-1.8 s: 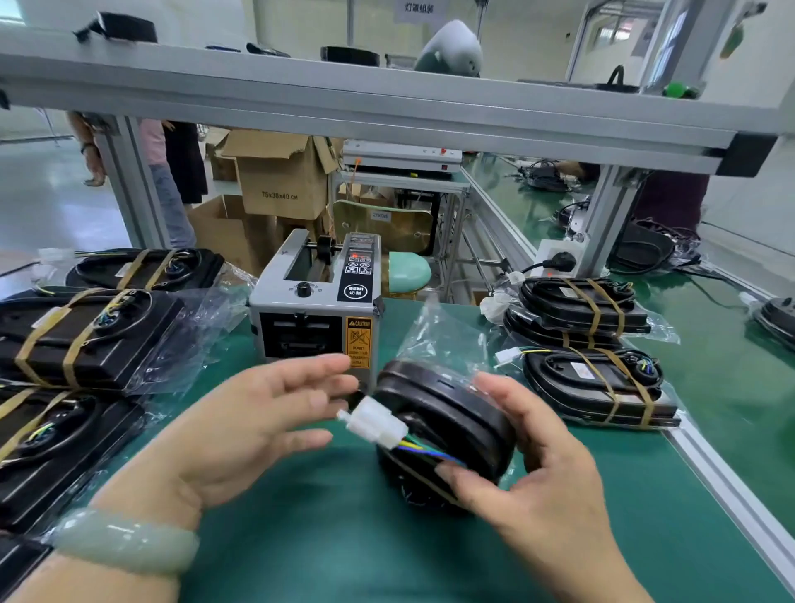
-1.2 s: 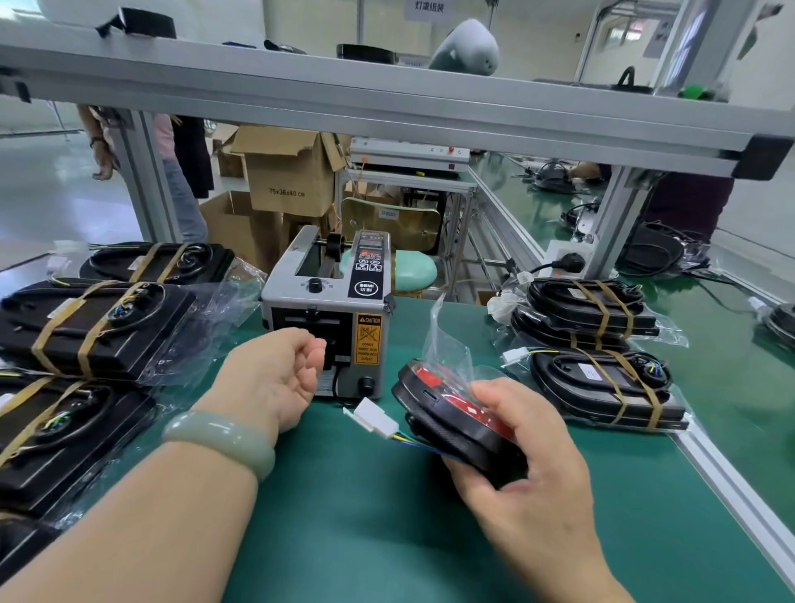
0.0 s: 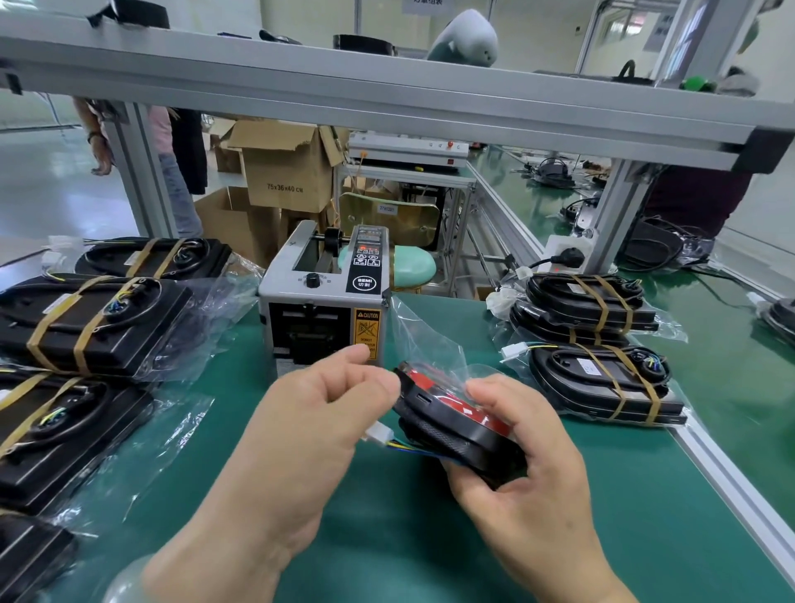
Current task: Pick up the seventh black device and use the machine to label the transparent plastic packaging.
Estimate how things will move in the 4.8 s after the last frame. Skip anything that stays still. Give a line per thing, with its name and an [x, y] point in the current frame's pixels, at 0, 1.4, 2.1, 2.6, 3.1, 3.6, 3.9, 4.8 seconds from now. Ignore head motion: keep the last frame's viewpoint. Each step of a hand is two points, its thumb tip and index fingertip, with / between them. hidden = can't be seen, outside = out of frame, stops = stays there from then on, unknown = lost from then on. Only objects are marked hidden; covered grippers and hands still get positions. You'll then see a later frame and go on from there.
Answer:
black lamp unit with rubber bands and clear plastic wrap: [460, 425] [448, 427] [448, 425] [444, 430] [434, 431] [436, 430] [430, 435] [412, 459]
left hand: [395, 376]/[410, 389] [415, 385]/[414, 409] [411, 386]/[417, 400] [410, 391]/[386, 370] [356, 354]/[381, 369] [390, 443]/[401, 376] [377, 451]/[401, 391] [301, 337]/[305, 343]
right hand: [446, 449]/[464, 385] [440, 448]/[455, 383] [441, 448]/[458, 379] [439, 452]/[453, 383] [427, 454]/[442, 388] [448, 491]/[477, 356] [461, 493]/[433, 395] [454, 544]/[411, 449]

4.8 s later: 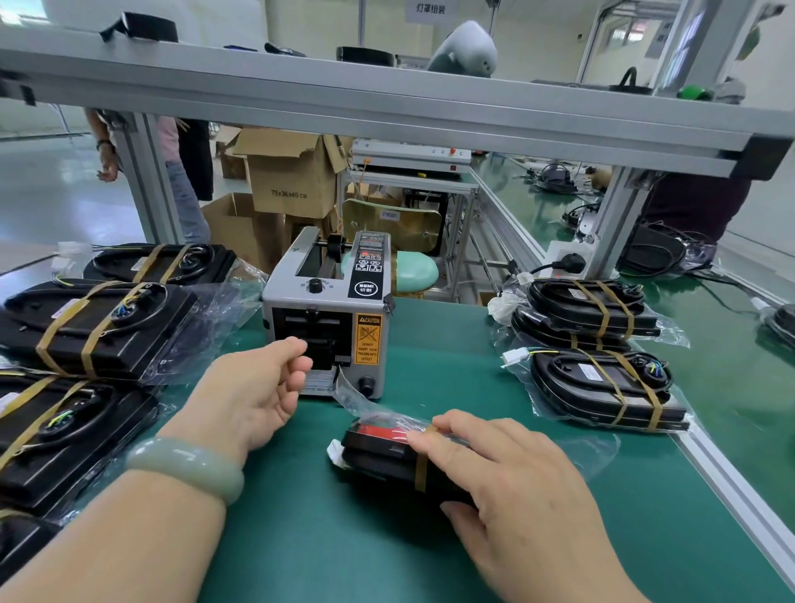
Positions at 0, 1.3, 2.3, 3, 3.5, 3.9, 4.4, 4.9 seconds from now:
left hand: [303, 342]/[308, 347] [309, 328]/[315, 331] [384, 431]/[408, 440] [387, 433]/[408, 457] [392, 437]/[408, 466] [388, 437]/[399, 474] [384, 439]/[405, 451] [417, 433]/[385, 385]
right hand: [454, 548]/[412, 452] [451, 541]/[410, 448] [443, 539]/[422, 437] [441, 533]/[420, 440] [438, 531]/[416, 440] [439, 534]/[414, 443] [439, 533]/[414, 445] [440, 522]/[417, 437]

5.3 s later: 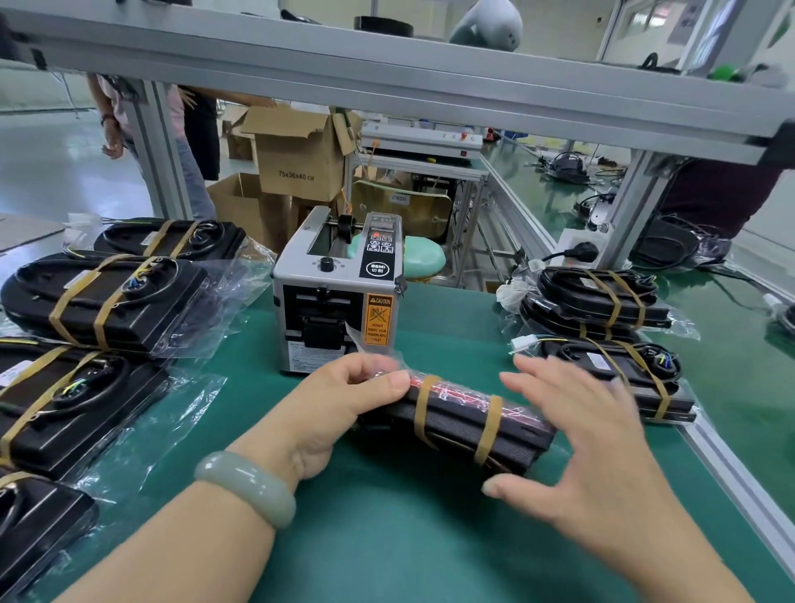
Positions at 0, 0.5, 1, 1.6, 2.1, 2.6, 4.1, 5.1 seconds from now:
black lamp unit with rubber bands and clear plastic wrap: [453, 420] [471, 408] [477, 404] [475, 402] [463, 409] [463, 416] [473, 416] [461, 371]
left hand: [421, 387]/[405, 373] [324, 334]/[336, 337] [321, 304]/[323, 312] [325, 311]/[325, 324] [449, 396]/[455, 411] [468, 403]/[475, 425] [359, 310]/[342, 308] [473, 412]/[451, 373]
right hand: [481, 499]/[478, 386] [465, 473]/[494, 391] [456, 457]/[491, 386] [456, 459]/[488, 388] [438, 476]/[469, 388] [433, 468]/[467, 393] [505, 460]/[525, 374] [555, 381]/[500, 352]

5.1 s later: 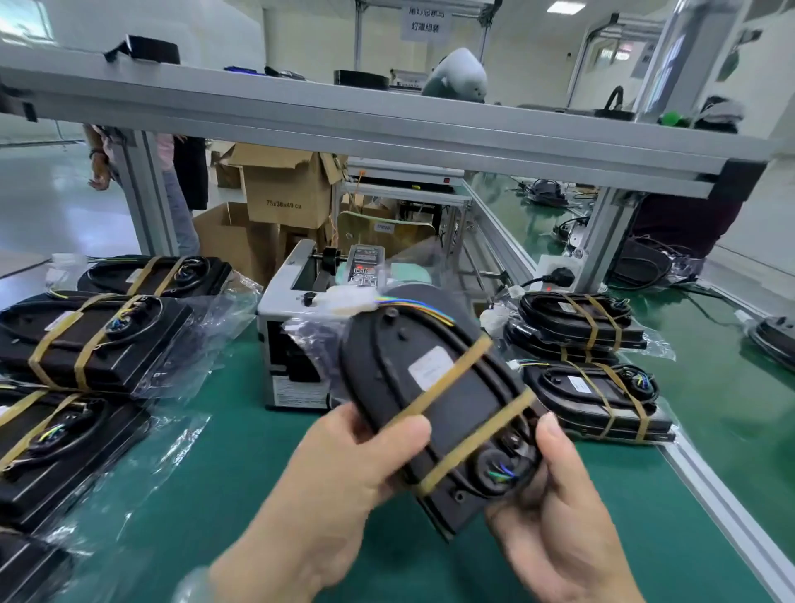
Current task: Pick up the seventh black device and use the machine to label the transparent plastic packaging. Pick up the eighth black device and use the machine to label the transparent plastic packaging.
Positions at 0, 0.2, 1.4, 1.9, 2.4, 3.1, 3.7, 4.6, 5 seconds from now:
black lamp unit with rubber bands and clear plastic wrap: [441, 404] [375, 365] hidden [76, 400] stops
black lamp unit with rubber bands and clear plastic wrap: [596, 402] [596, 402] [596, 402] [596, 402] [596, 402] [596, 399] [512, 475] [458, 432] [487, 407]
left hand: [452, 447]/[432, 405] [340, 381]/[366, 360] unknown
right hand: [531, 411]/[478, 384] [534, 424]/[546, 430] [427, 477]/[417, 476] [426, 471]/[419, 472] [462, 449]/[463, 439] [537, 411]/[533, 408] [525, 442]/[547, 448] [431, 489]/[537, 312] [454, 460]/[499, 377]

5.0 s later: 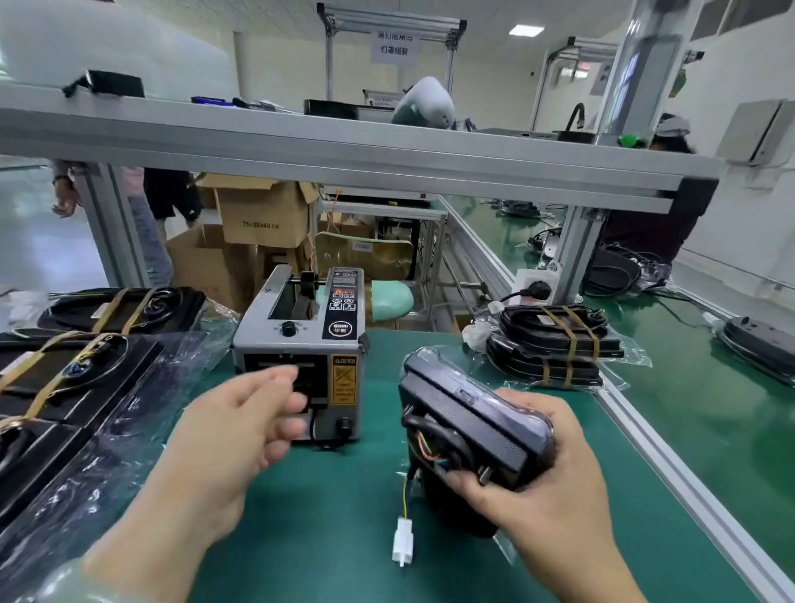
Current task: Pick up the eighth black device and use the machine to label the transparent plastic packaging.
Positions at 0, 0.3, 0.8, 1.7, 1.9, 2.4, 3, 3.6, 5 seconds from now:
black lamp unit with rubber bands and clear plastic wrap: [472, 438] [452, 439] [452, 441] [450, 442] [448, 443] [444, 447] [445, 449] [444, 444] [457, 455]
left hand: [296, 371]/[300, 369] [281, 392]/[283, 397] [288, 379]/[291, 382] [352, 411]/[334, 425] [395, 408]/[396, 433] [415, 412]/[434, 448] [418, 412]/[434, 449] [423, 409]/[432, 433] [300, 391]/[303, 400]
right hand: [442, 493]/[482, 405] [425, 508]/[454, 410] [423, 506]/[457, 419] [425, 509]/[456, 422] [423, 505]/[455, 422] [417, 506]/[445, 418] [416, 507]/[447, 419] [416, 503]/[450, 418] [456, 497]/[468, 447]

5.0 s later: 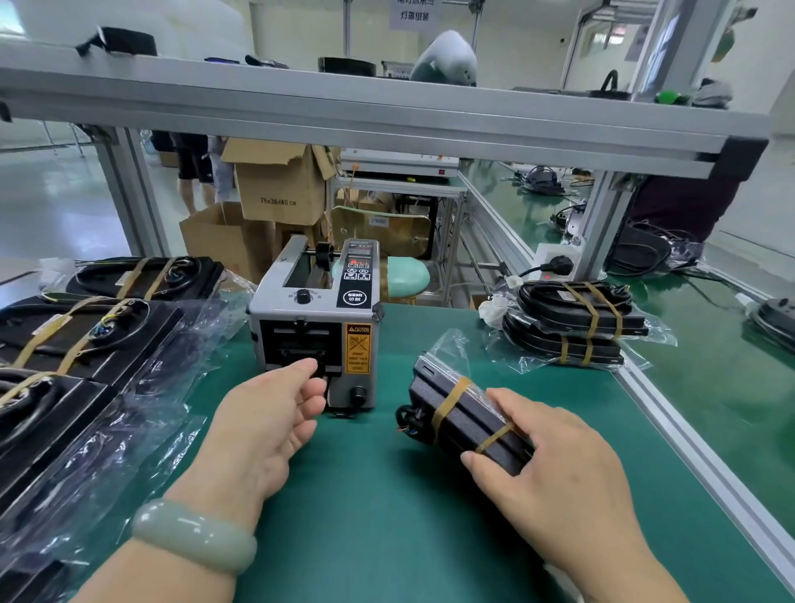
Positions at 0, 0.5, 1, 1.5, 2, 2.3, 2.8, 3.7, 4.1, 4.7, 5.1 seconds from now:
black lamp unit with rubber bands and clear plastic wrap: [470, 423] [460, 426] [458, 428] [443, 442] [444, 441] [442, 440] [441, 439] [431, 429] stops
left hand: [314, 358]/[317, 367] [302, 336]/[305, 344] [304, 350]/[305, 360] [372, 385]/[382, 384] [384, 395]/[398, 399] [385, 395]/[400, 403] [397, 392]/[389, 402] [298, 355]/[313, 359] [301, 337]/[299, 348] [291, 359]/[292, 364] [379, 378]/[368, 395]
right hand: [468, 464]/[480, 415] [458, 477]/[464, 420] [453, 477]/[459, 419] [444, 491]/[452, 438] [443, 492]/[450, 439] [444, 492]/[449, 437] [442, 490]/[448, 434] [464, 485]/[455, 418] [453, 481]/[450, 422] [455, 482]/[453, 430] [441, 479]/[449, 435]

